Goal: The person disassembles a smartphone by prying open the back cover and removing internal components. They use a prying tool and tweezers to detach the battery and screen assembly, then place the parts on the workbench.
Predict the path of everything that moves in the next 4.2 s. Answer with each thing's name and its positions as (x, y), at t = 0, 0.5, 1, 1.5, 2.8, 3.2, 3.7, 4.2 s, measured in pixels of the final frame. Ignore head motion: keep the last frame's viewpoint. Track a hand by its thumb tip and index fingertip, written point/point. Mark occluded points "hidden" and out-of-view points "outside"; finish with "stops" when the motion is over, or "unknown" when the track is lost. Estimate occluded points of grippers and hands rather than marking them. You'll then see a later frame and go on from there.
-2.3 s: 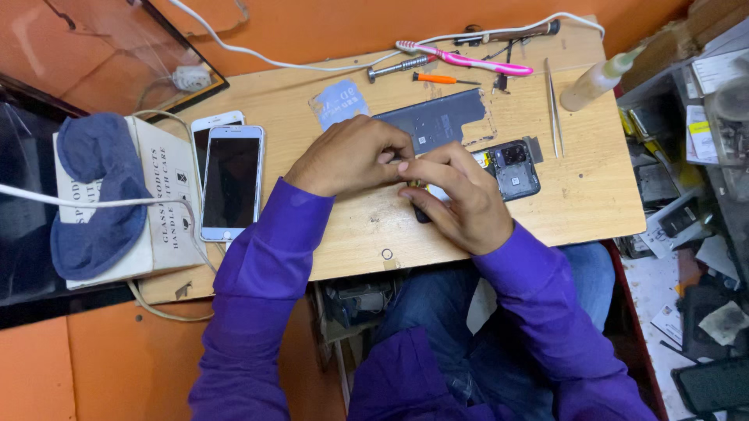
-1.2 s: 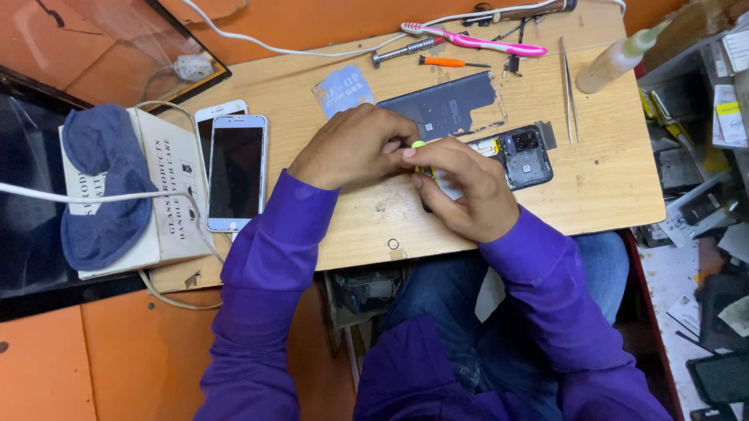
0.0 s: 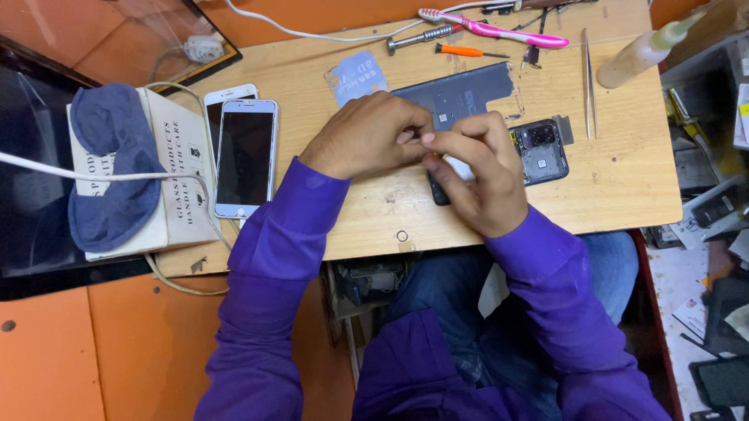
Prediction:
yellow-green screwdriver: hidden (437, 153) (434, 155) (481, 129) (510, 118) (464, 127) (449, 132) (430, 133)
left hand: (426, 156)/(418, 144) (426, 156)/(416, 141) (431, 154)/(412, 143) (419, 153)/(428, 144) (430, 142)/(427, 132) (419, 127)/(421, 116) (414, 161)/(417, 145) (425, 157)/(413, 137)
right hand: (420, 148)/(420, 117) (422, 168)/(433, 126) (432, 168)/(425, 138) (468, 135)/(501, 91) (500, 122)/(552, 86) (457, 133)/(480, 90) (448, 137)/(454, 101) (421, 145)/(417, 110)

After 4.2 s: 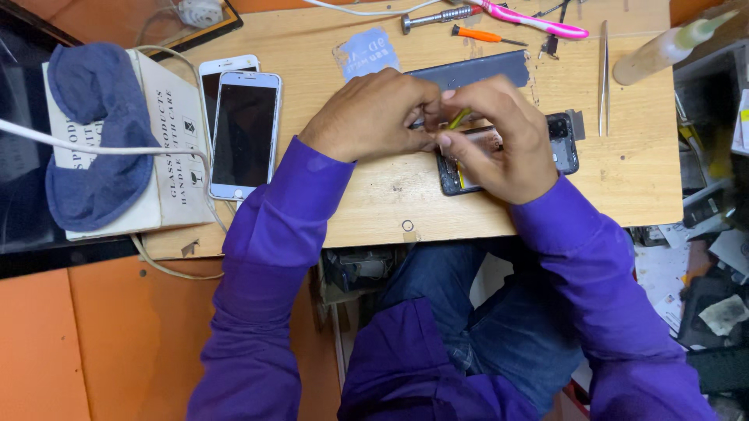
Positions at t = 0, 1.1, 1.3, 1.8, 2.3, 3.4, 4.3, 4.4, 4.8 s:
yellow-green screwdriver: (456, 119) (463, 116) (464, 115) (467, 113) (517, 86) (478, 116) (464, 104) (476, 104) (464, 110)
left hand: (441, 145)/(428, 122) (427, 107)/(416, 99) (427, 110)/(419, 101) (434, 118)/(433, 104) (437, 134)/(433, 125) (437, 130)/(426, 114) (426, 103)/(429, 82) (429, 117)/(429, 100) (437, 131)/(434, 118)
right hand: (443, 132)/(447, 93) (447, 113)/(448, 90) (442, 128)/(458, 85) (444, 131)/(460, 59) (480, 93)/(534, 16) (456, 111)/(453, 57) (472, 106)/(448, 60) (449, 97)/(446, 62) (468, 110)/(444, 65)

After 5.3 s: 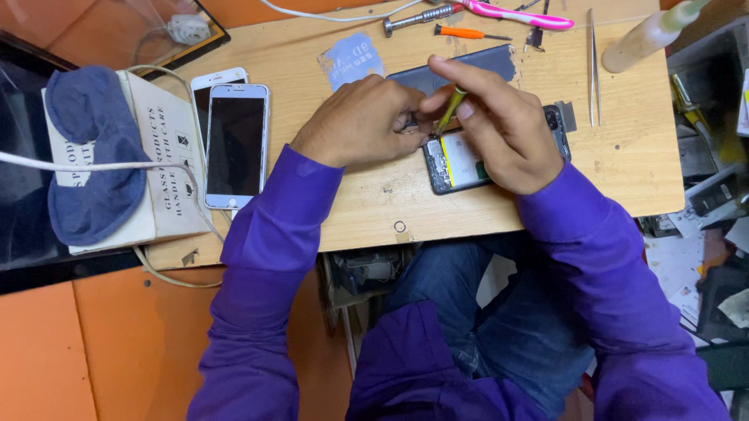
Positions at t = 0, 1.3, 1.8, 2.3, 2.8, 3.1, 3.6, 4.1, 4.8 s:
black smartphone with its back removed: (489, 152) (489, 152) (504, 155) (506, 157) (511, 148) (507, 152) (497, 153) (489, 159) (493, 155)
yellow-green screwdriver: (451, 110) (698, 78) (594, 64) (620, 78) (568, 77) (573, 94) stops
left hand: (424, 137)/(420, 119) (440, 107)/(435, 101) (469, 207)/(477, 152) (458, 201)/(462, 162) (464, 181)/(473, 150) (467, 174)/(471, 152) (479, 176)/(470, 155) (473, 178)/(475, 154) (498, 165)/(502, 149)
right hand: (452, 105)/(430, 61) (672, 62)/outside (595, 98)/(614, 59) (607, 90)/(681, 43) (589, 89)/(588, 72) (552, 158)/(575, 125) (653, 101)/(649, 107) (600, 48)/(645, 19) outside

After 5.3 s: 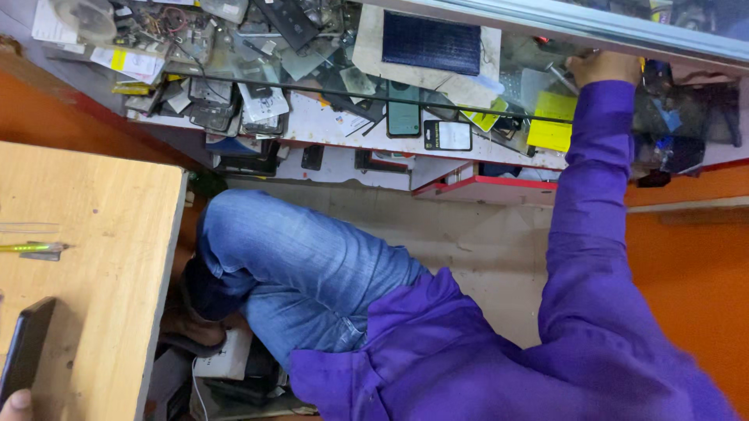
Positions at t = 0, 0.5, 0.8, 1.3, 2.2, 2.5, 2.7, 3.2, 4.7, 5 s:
black smartphone with its back removed: (21, 363) (48, 347) (46, 369) (40, 366) (41, 362) (42, 360) (44, 360) (30, 370) (68, 346) (69, 337)
small blue pin tool: hidden (381, 106) (142, 267) (48, 312) (37, 332) (34, 338) (29, 344) outside outside outside
left hand: (111, 311)/(93, 307) (53, 365)/(35, 364) (47, 390)/(28, 394) (37, 387)/(22, 396) (39, 382)/(24, 388) (39, 382)/(25, 385) (42, 382)/(28, 383) (19, 399)/(3, 397) outside outside
right hand: (589, 44)/(599, 26) (366, 116)/(366, 104) (158, 262)/(144, 249) (56, 300)/(44, 295) (52, 310)/(26, 316) (51, 317)/(16, 326) (42, 322)/(11, 329) outside (64, 355)/(58, 341) (56, 348)/(40, 336)

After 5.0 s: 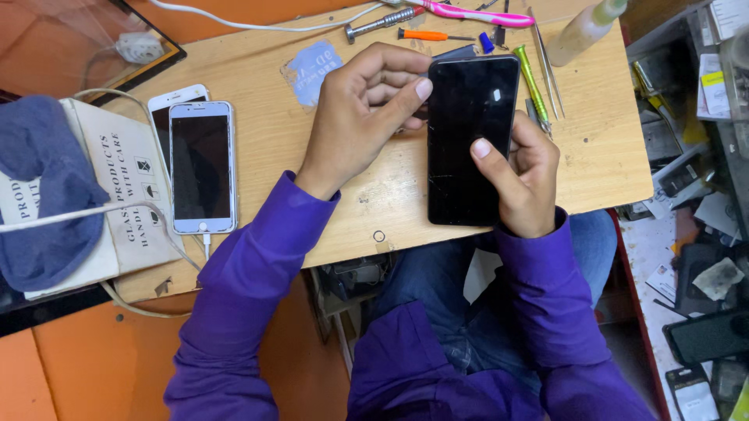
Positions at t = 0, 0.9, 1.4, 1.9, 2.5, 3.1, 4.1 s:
black smartphone with its back removed: (470, 140) (469, 144) (505, 124) (485, 165) (493, 139) (499, 138) (493, 135)
small black SIM tray: (424, 103) (413, 82) (372, 79) hidden hidden (377, 75) (377, 75)
left hand: (425, 86)/(428, 63) (419, 96)/(425, 72) (371, 72)/(368, 69) (428, 123)/(431, 85) (429, 111)/(428, 94) (432, 108)/(429, 96) (451, 140)/(456, 126)
right hand: (477, 143)/(473, 121) (481, 143)/(472, 120) (519, 122)/(500, 93) (502, 135)/(460, 121) (494, 182)/(514, 138) (490, 167)/(510, 142) (484, 165)/(503, 141)

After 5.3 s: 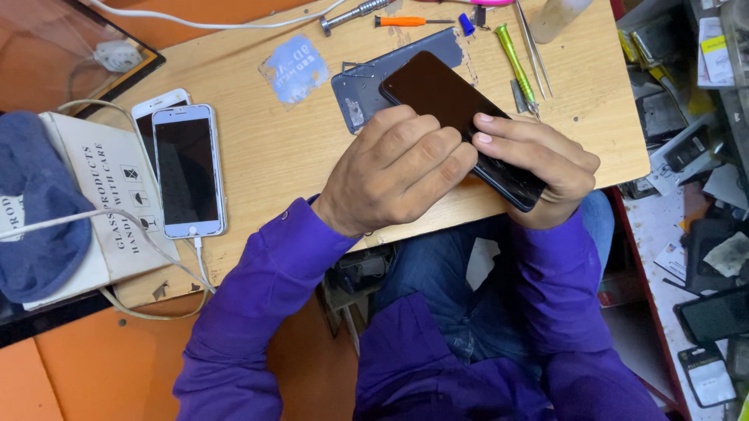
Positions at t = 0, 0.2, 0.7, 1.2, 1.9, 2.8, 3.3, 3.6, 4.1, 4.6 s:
black smartphone with its back removed: (463, 129) (461, 126) (468, 125) (486, 117) (463, 115) (451, 119) (436, 122) (433, 123) (482, 131) (514, 48)
left hand: (448, 157)/(473, 147) (451, 168)/(474, 156) (454, 172)/(473, 164) (451, 139)/(420, 114) (429, 110)/(404, 89) (438, 120)/(397, 99) (435, 125)/(397, 97) (428, 131)/(395, 104) (402, 105)/(372, 82) (413, 96)/(387, 92)
right hand: (470, 154)/(482, 136) (470, 153)/(478, 135) (479, 151)/(502, 129) (478, 125)/(512, 104) (460, 111)/(484, 92) (443, 128)/(458, 99) (433, 135)/(445, 108) (431, 138)/(438, 112) (609, 60)/(506, 29) (475, 77)/(514, 11)

